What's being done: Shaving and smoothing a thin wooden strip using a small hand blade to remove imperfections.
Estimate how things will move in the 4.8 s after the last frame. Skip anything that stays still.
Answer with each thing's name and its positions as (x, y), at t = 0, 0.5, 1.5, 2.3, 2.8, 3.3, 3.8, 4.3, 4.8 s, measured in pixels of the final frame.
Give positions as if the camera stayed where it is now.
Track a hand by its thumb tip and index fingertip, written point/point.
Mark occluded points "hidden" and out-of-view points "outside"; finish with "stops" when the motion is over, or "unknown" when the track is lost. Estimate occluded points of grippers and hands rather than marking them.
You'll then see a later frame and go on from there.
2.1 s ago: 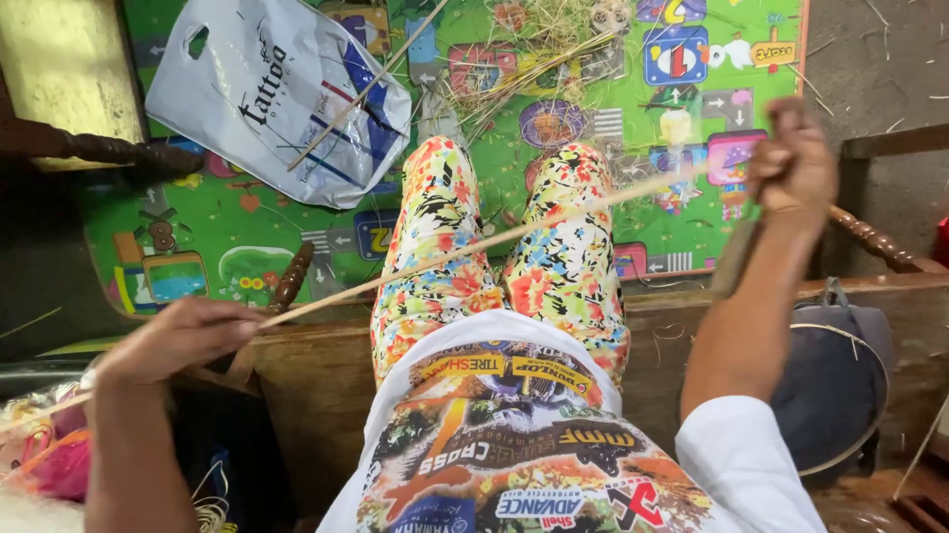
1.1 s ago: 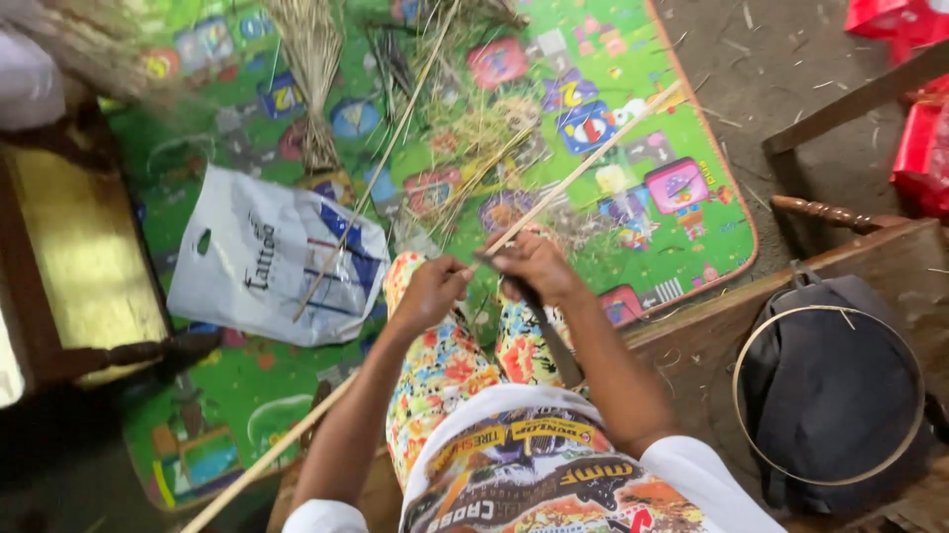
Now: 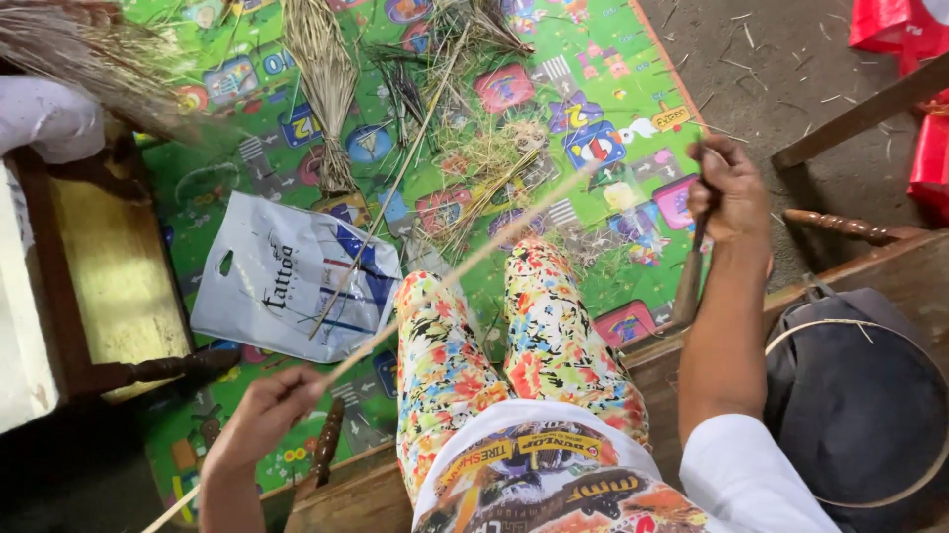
long thin wooden strip: (363, 351) (465, 283) (397, 360) (423, 316) (490, 279) (445, 330) (430, 285) (512, 268) (477, 312)
small dark-bladed knife: (697, 244) (544, 310) (662, 248) (617, 271) (579, 316) (667, 291) (611, 288) (597, 300) (637, 282)
left hand: (319, 389)/(327, 399) (490, 262)/(491, 268) (385, 374)/(397, 378) (429, 306)/(439, 322) (481, 288)/(489, 285) (430, 345)/(443, 341) (442, 290)/(443, 284) (507, 275)/(514, 283) (463, 320)/(473, 323)
right hand: (702, 159)/(708, 143) (499, 253)/(496, 227) (649, 172)/(641, 159) (598, 192)/(598, 173) (541, 263)/(534, 240) (661, 221)/(666, 195) (587, 225)/(588, 190) (567, 248)/(558, 220) (616, 223)/(610, 195)

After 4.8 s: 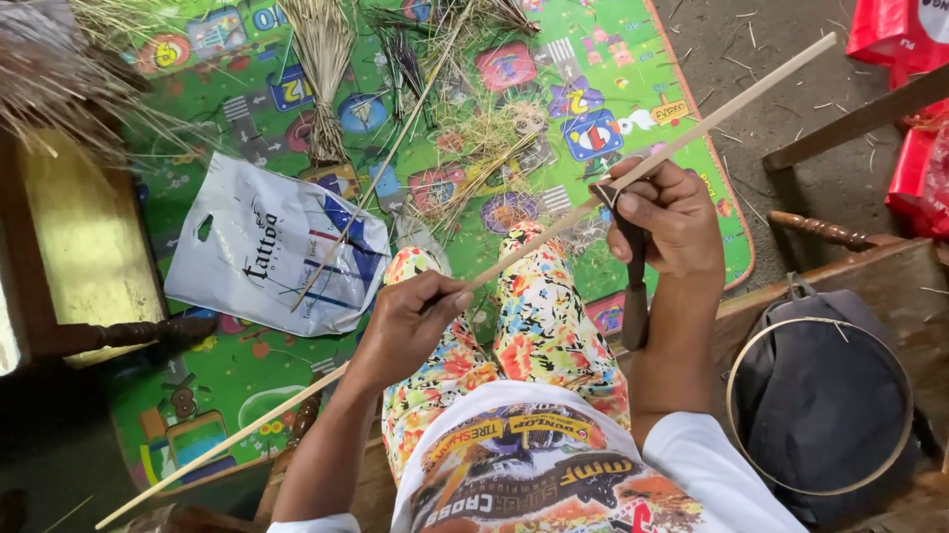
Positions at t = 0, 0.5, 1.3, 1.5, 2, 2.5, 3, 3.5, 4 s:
long thin wooden strip: (474, 284) (378, 329) (439, 283) (445, 282) (355, 341) (477, 249) (525, 272) (494, 301) (360, 317)
small dark-bladed knife: (636, 264) (719, 233) (569, 275) (581, 273) (667, 235) (587, 289) (613, 304) (683, 294) (680, 264)
left hand: (461, 291)/(471, 295) (399, 334)/(406, 332) (490, 240)/(493, 241) (482, 256)/(485, 259) (408, 311)/(415, 314) (458, 258)/(470, 268) (501, 277)/(511, 297) (439, 323)/(442, 330) (375, 300)/(394, 309)
right hand: (620, 203)/(617, 173) (754, 125)/(766, 102) (541, 214)/(542, 194) (556, 215)/(558, 194) (676, 150)/(676, 138) (563, 234)/(556, 184) (598, 262)/(604, 237) (698, 236)/(711, 216) (706, 169)/(702, 151)

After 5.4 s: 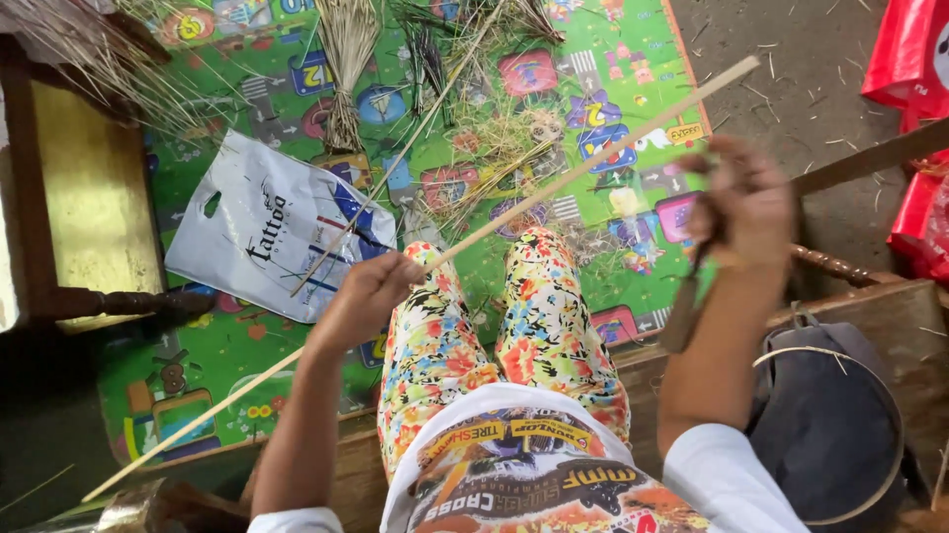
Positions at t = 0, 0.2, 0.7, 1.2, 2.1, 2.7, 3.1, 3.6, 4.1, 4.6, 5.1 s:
long thin wooden strip: (433, 265) (467, 261) (454, 273) (463, 283) (386, 341) (408, 301) (406, 313) (358, 352) (406, 294) (513, 239) (517, 263)
small dark-bladed knife: (697, 266) (632, 269) (599, 273) (605, 286) (685, 261) (569, 286) (580, 272) (666, 243) (588, 284) (573, 301) (635, 294)
left hand: (412, 268)/(420, 286) (452, 260)/(462, 275) (487, 254)/(494, 253) (485, 266)/(501, 269) (457, 303)/(470, 297) (475, 253)/(477, 250) (480, 259)/(479, 265) (426, 308)/(437, 309) (460, 263)/(467, 272) (511, 237)/(523, 252) (485, 267)/(504, 284)
right hand: (707, 172)/(711, 147) (628, 196)/(633, 175) (588, 200)/(585, 177) (581, 226)/(579, 202) (700, 185)/(695, 169) (544, 219)/(542, 199) (558, 206)/(557, 192) (668, 161)/(671, 156) (563, 218)/(562, 187) (536, 245)/(538, 216) (620, 239)/(626, 212)

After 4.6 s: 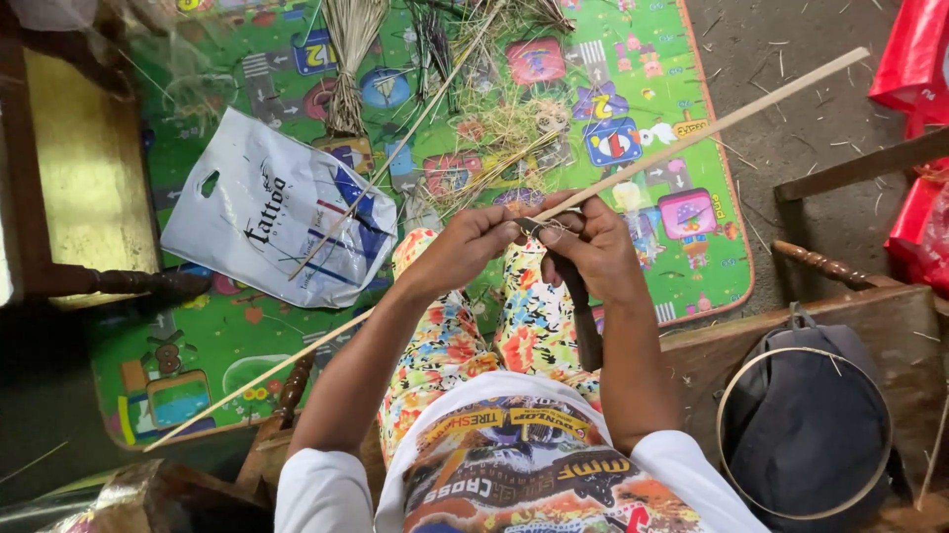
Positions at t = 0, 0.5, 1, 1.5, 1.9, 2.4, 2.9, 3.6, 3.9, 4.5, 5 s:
long thin wooden strip: (519, 227) (523, 252) (374, 279) (483, 242) (507, 248) (449, 293) (452, 277) (397, 319) (349, 297) (492, 256) (427, 306)
small dark-bladed knife: (577, 292) (640, 287) (726, 271) (596, 278) (594, 295) (668, 279) (580, 302) (683, 291) (690, 280) (594, 285) (684, 259)
left hand: (517, 225)/(528, 240) (491, 255)/(508, 272) (414, 259)/(421, 273) (500, 237)/(508, 235) (516, 237)/(534, 246) (476, 279)/(494, 287) (496, 251)/(511, 251) (440, 293)/(459, 298) (403, 268)/(416, 268) (507, 251)/(517, 254) (439, 302)/(451, 289)
right hand: (542, 234)/(545, 205) (628, 230)/(636, 203) (763, 162)/(785, 144) (577, 209)/(579, 182) (556, 243)/(557, 213) (663, 213)/(674, 179) (549, 249)/(541, 212) (687, 227)/(701, 199) (706, 189)/(729, 164) (571, 229)/(566, 200) (702, 168)/(700, 153)

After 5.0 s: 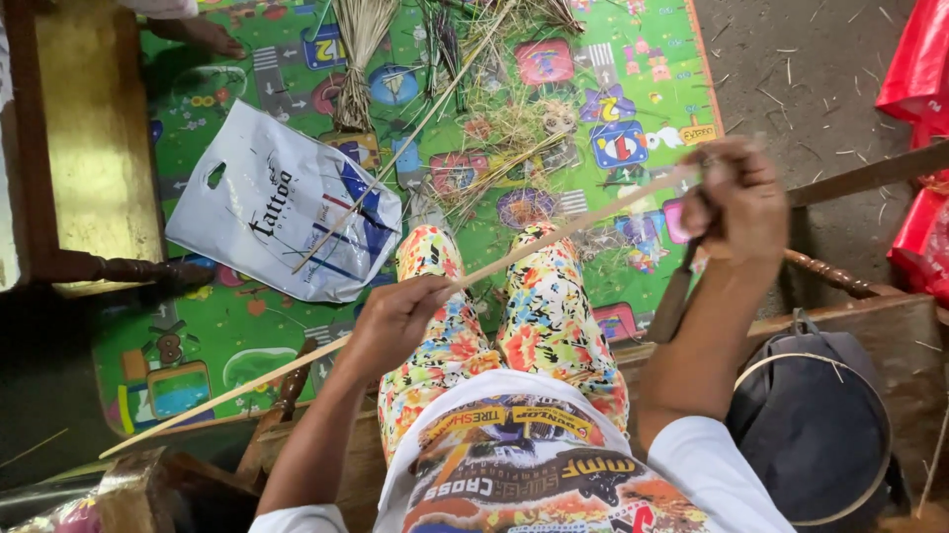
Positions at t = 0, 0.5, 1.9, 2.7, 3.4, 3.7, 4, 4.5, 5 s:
long thin wooden strip: (430, 299) (490, 237) hidden (588, 157) (634, 161) (656, 130) (674, 109) (697, 148) (656, 186)
small dark-bladed knife: (688, 259) (583, 294) (678, 254) (553, 258) (609, 256) (585, 298) (569, 325) (639, 283) (679, 259)
left hand: (442, 295)/(455, 283) (524, 230)/(516, 228) (335, 48)/(321, 59) (459, 210)/(466, 211) (434, 299)/(444, 316) (473, 293)/(480, 301) (505, 275)/(509, 278) (463, 316)/(469, 325) (378, 359)/(377, 371)
right hand: (708, 169)/(707, 154) (557, 232)/(563, 189) (697, 168)/(704, 146) (549, 184)/(545, 168) (606, 186)/(604, 172) (556, 239)/(547, 216) (528, 278)/(524, 248) (624, 221)/(628, 195) (678, 185)/(685, 160)

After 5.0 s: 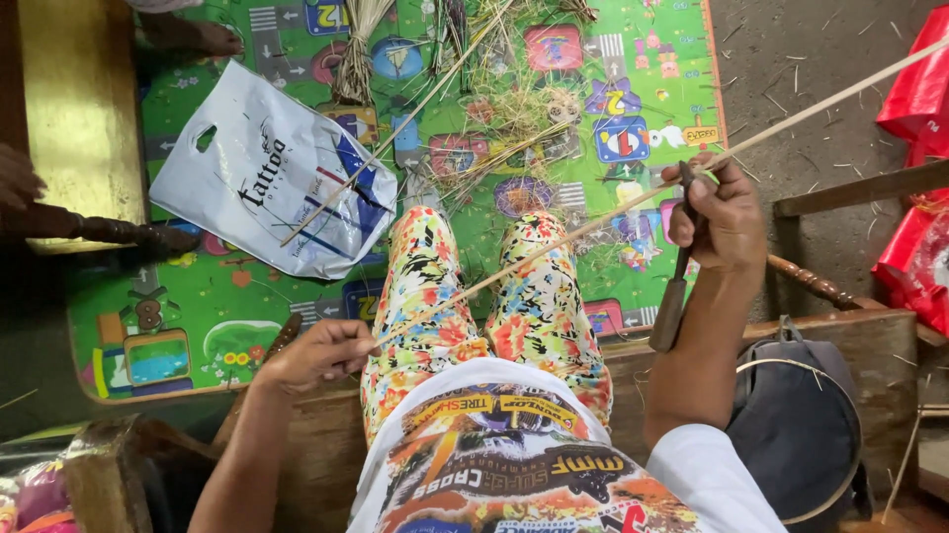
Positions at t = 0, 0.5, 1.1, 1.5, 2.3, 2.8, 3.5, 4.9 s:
long thin wooden strip: (667, 187) (692, 126) (625, 210) (611, 211) (581, 233) (530, 248) (433, 206) (457, 238)
small dark-bladed knife: (682, 262) (579, 298) (664, 276) (646, 278) (669, 288) (758, 275) (801, 279) (575, 315)
left hand: (370, 342)/(368, 354) (520, 237)/(528, 240) (428, 304)/(438, 313) (432, 284)/(449, 306) (513, 255)/(517, 260) (382, 288)/(383, 300) (341, 245)/(346, 257) (450, 247)/(443, 256)
right hand: (689, 187)/(698, 162) (553, 239)/(557, 209) (662, 207)/(672, 183) (646, 204)/(660, 182) (671, 217)/(685, 193) (784, 191)/(791, 174) (857, 183)/(870, 174) (556, 247)/(551, 246)

